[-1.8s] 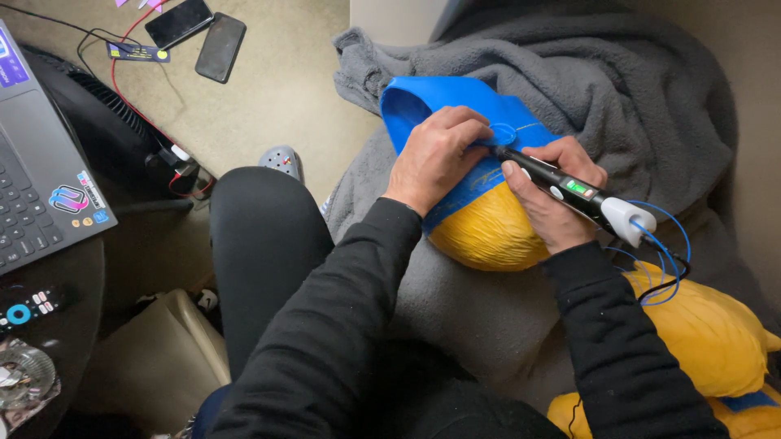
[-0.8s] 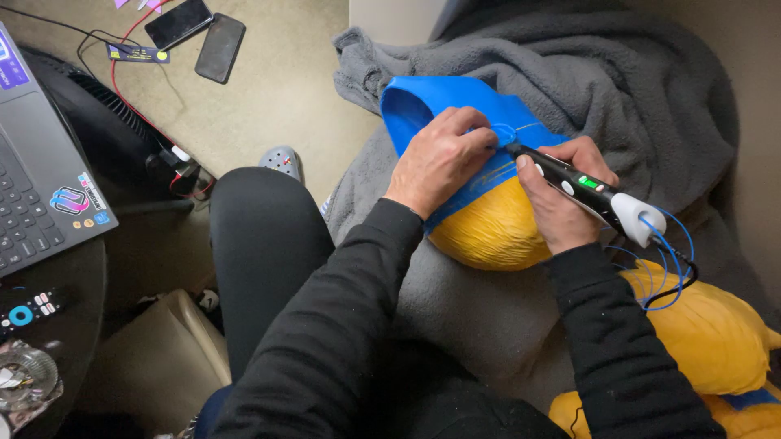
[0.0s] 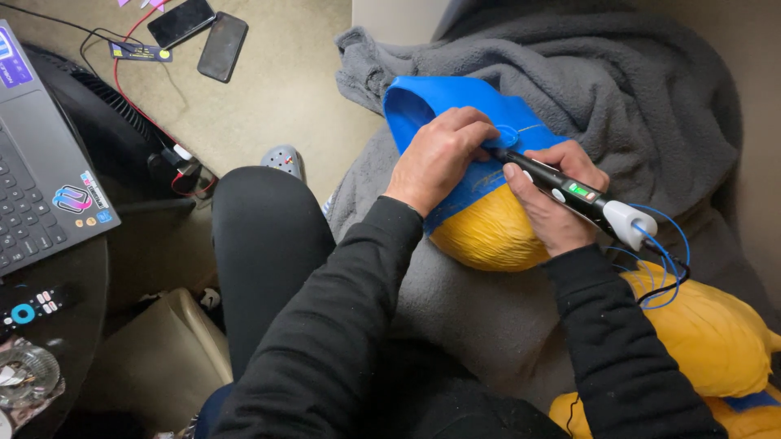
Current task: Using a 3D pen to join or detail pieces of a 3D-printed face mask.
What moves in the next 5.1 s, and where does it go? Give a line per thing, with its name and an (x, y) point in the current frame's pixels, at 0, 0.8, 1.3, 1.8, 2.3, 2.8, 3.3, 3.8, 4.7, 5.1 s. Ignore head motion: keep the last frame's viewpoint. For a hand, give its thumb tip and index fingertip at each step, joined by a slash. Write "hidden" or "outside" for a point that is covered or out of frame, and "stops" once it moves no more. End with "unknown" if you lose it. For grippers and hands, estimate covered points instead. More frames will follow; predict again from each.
black and white 3D pen: (574, 194) (576, 193) (578, 192) (577, 194) (576, 188) (576, 184) (572, 179) (571, 178) (569, 179) (555, 185)
left hand: (480, 150)/(492, 135) (488, 158)/(501, 141) (488, 156)/(486, 151) (491, 160)/(498, 138) (495, 158)/(487, 149) (493, 156)/(483, 153) (484, 151)/(475, 149) (487, 151)/(475, 148) (466, 157)/(479, 113) (459, 158)/(479, 106)
right hand: (509, 165)/(531, 162) (516, 161)/(539, 164) (518, 159)/(542, 162) (514, 163)/(535, 165) (515, 158)/(538, 161) (517, 153)/(537, 157) (512, 151)/(532, 156) (508, 152)/(530, 160) (504, 156)/(526, 161) (493, 164)/(515, 165)

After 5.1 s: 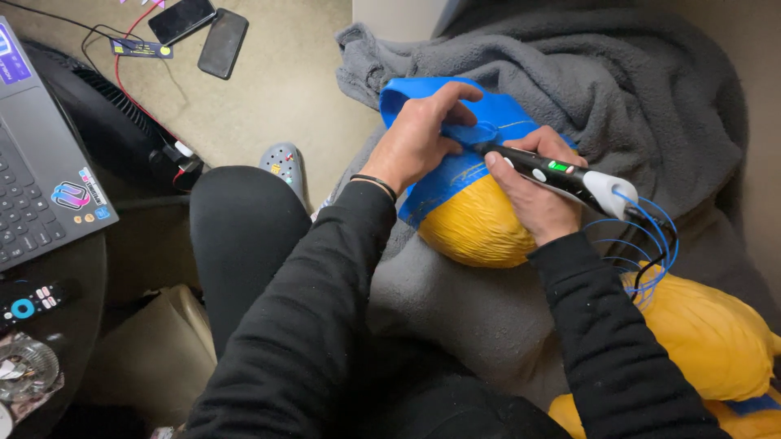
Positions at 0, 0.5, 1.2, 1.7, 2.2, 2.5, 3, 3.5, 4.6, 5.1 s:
black and white 3D pen: (554, 176) (563, 175) (568, 170) (573, 168) (566, 170) (574, 167) (577, 164) (581, 163) stops
left hand: (456, 149)/(475, 95) (455, 148)/(482, 123) (466, 148)/(489, 140) (454, 134)/(479, 98) (455, 135)/(478, 93) (455, 138)/(474, 89) (464, 146)/(475, 88) (463, 142)/(477, 86) stops
right hand: (490, 155)/(513, 156) (500, 150)/(522, 153) (510, 142)/(531, 147) (509, 142)/(530, 148) (499, 148)/(520, 150) (510, 143)/(531, 150) (514, 139)/(537, 144) stops

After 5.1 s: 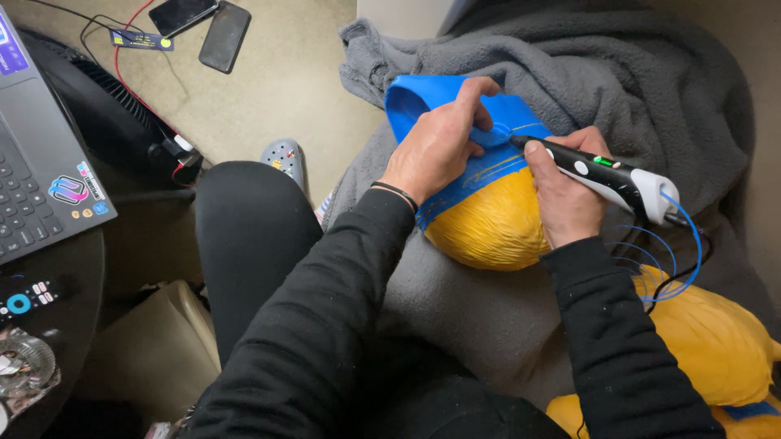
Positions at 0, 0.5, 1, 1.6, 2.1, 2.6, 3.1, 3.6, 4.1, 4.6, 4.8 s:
black and white 3D pen: (594, 172) (592, 169) (594, 170) (592, 172) (588, 175) (590, 174) (586, 176) (572, 178) (573, 179) (577, 182) (586, 178)
left hand: (473, 146)/(493, 89) (472, 143)/(495, 88) (473, 142)/(499, 89) (469, 138)/(505, 89) (481, 136)/(519, 102) (469, 142)/(515, 80) (469, 143)/(519, 91) (472, 140)/(517, 101) (474, 147)/(494, 123) (477, 151)/(483, 135) (479, 148)/(485, 136)
right hand: (530, 145)/(551, 151) (529, 142)/(551, 147) (530, 142)/(554, 147) (528, 144)/(550, 150) (521, 148)/(543, 153) (528, 145)/(550, 151) (518, 151)/(540, 154) (504, 154)/(526, 155) (505, 154)/(527, 157) (511, 156)/(532, 159) (519, 151)/(541, 155)

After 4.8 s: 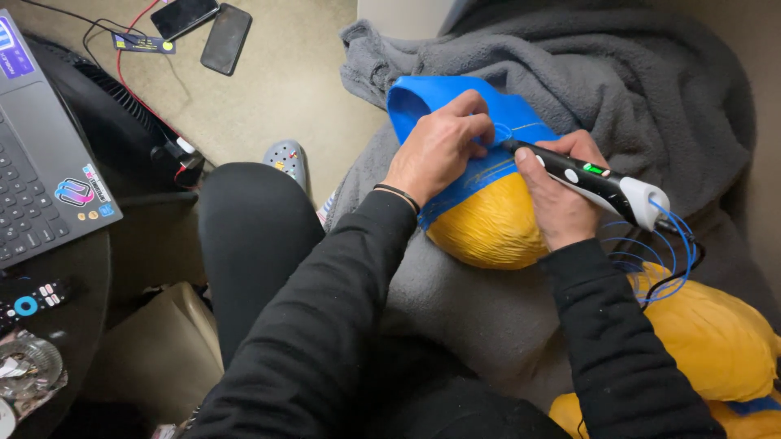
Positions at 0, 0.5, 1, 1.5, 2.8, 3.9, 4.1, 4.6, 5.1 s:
black and white 3D pen: (586, 178) (584, 175) (583, 174) (579, 178) (568, 185) (568, 188) (568, 193) (559, 196) (558, 200)
left hand: (478, 150)/(485, 138) (472, 154)/(503, 136) (473, 155)/(501, 131) (476, 147)/(506, 130) (471, 158)/(472, 90) (475, 156)/(472, 83) (473, 161)/(478, 85) stops
right hand: (519, 152)/(541, 156) (520, 149)/(541, 153) (522, 146)/(543, 153) (515, 152)/(536, 158) (504, 159)/(524, 162) (508, 161)/(531, 164) (507, 164)/(530, 166) (500, 167)/(522, 168) (501, 169)/(523, 171)

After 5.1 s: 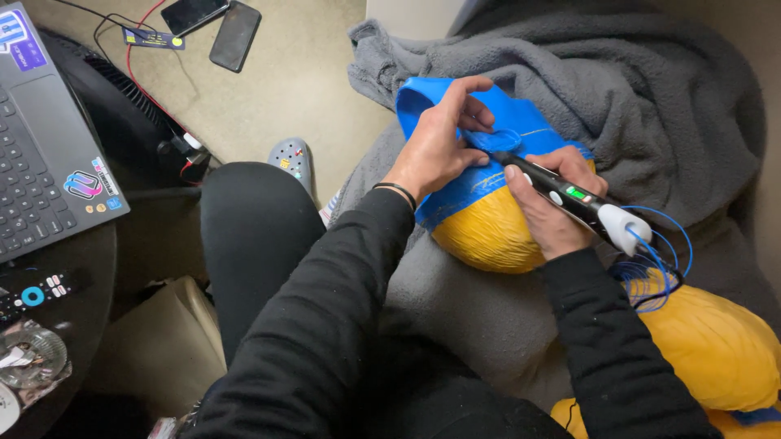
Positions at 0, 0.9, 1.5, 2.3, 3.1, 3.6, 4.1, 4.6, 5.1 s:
black and white 3D pen: (570, 200) (586, 195) (587, 192) (583, 192) (565, 200) (570, 203) (587, 227) (588, 222) (610, 196)
blue and yellow 3D-printed face mask: (484, 176) (482, 179) (482, 179) (479, 180) (482, 182) (478, 183) (492, 166) stops
left hand: (486, 164)/(490, 86) (489, 167)/(507, 147) (485, 171)/(504, 147) (480, 163)/(508, 145) (476, 169)/(493, 106) (473, 170)/(474, 139) (486, 191)/(480, 145) (487, 189)/(479, 141) (490, 201)/(500, 172)
right hand: (511, 168)/(533, 169) (528, 162)/(549, 168) (528, 159)/(549, 166) (524, 160)/(543, 167) (503, 171)/(523, 174) (509, 170)/(533, 173) (533, 187)/(552, 194) (535, 184)/(553, 188) (544, 178)/(560, 180)

